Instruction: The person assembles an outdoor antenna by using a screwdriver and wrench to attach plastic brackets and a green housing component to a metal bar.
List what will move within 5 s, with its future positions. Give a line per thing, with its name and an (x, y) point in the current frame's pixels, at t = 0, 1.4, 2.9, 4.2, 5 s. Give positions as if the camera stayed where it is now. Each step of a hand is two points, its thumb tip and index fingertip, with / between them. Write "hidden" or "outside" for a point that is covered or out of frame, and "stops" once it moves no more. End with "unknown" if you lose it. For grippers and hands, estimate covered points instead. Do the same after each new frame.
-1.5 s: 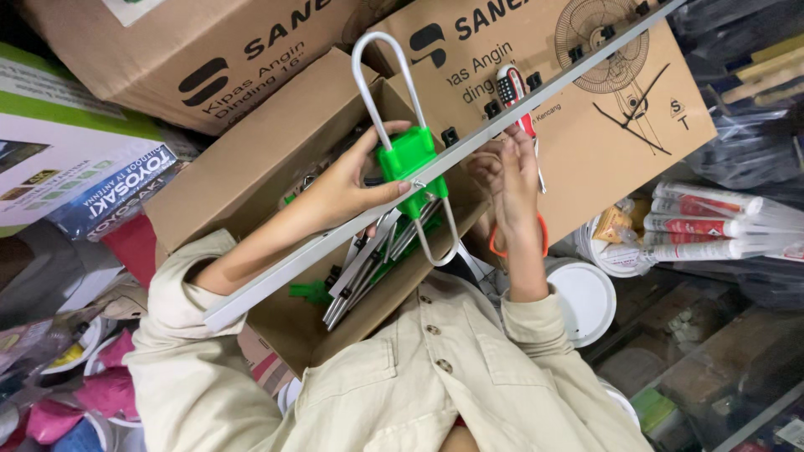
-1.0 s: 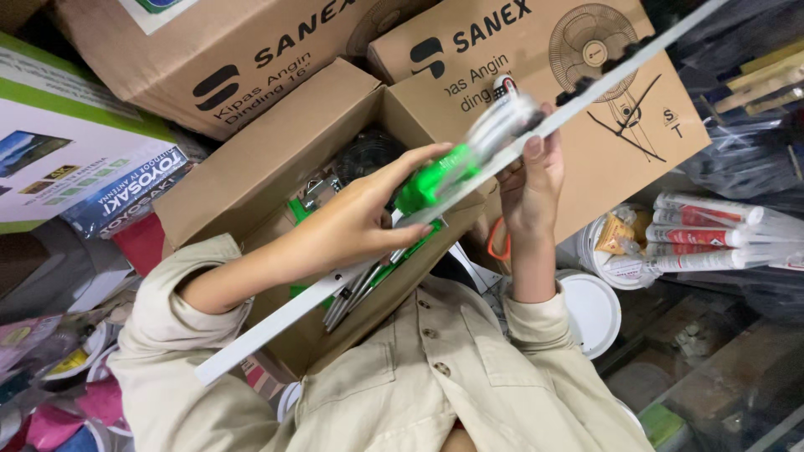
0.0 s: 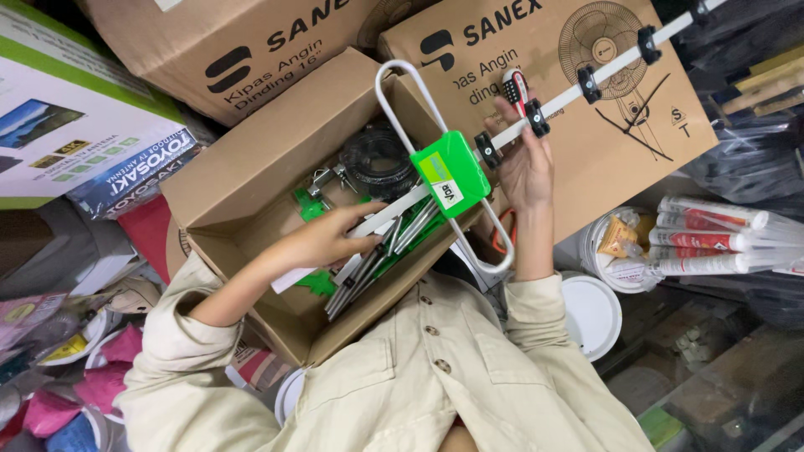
left hand: (378, 244)/(389, 206) (380, 243)/(396, 206) (366, 234)/(373, 234) (348, 253)/(361, 238) (341, 233)/(356, 236)
right hand: (527, 129)/(529, 95) (437, 201)/(480, 149) (517, 165)/(563, 145) (347, 192)/(330, 181) (419, 253)/(413, 245)

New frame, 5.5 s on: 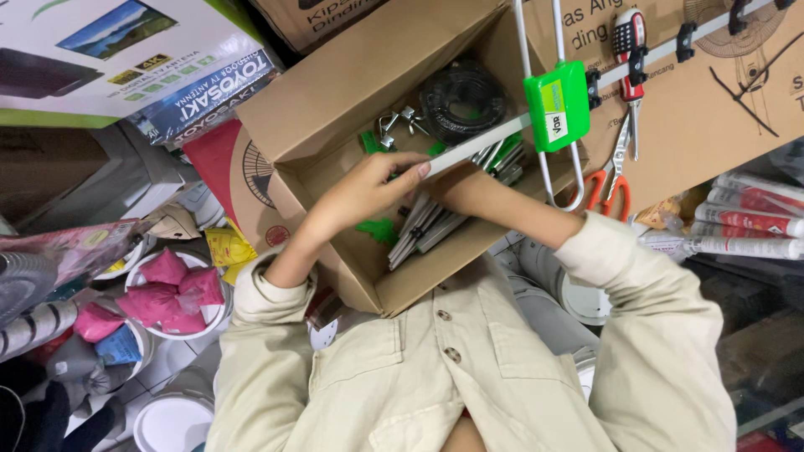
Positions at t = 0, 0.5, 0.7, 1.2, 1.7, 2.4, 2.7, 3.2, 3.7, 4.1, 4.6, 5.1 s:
metal antenna bar with green housing: (558, 107) (557, 104) (554, 103) (550, 101) (555, 104) (558, 108) (562, 110) (564, 112) (576, 108) stops
green Y-shaped plastic bracket: (371, 144) hidden hidden hidden (469, 208) (544, 155) (517, 165) (502, 167) (509, 164) (506, 165) stops
left hand: (425, 171)/(432, 166) (423, 165)/(431, 163) (423, 165)/(432, 163) (419, 165)/(428, 165) (420, 164)/(420, 183) (429, 197)/(438, 182) (442, 197)/(451, 201) (453, 193)/(453, 192) (472, 178)/(463, 197) (486, 177)/(466, 200) (487, 187)/(465, 199) (488, 186)/(469, 196)
right hand: (425, 183)/(421, 181) (404, 183)/(394, 178) (402, 185)/(393, 178) (410, 184)/(408, 178) (475, 208)/(468, 193) (528, 182)/(550, 161) (496, 188)/(524, 155) (481, 191)/(498, 156) (480, 188)/(500, 153) (481, 193)/(497, 158) (497, 180)/(492, 154) (499, 172)/(492, 149)

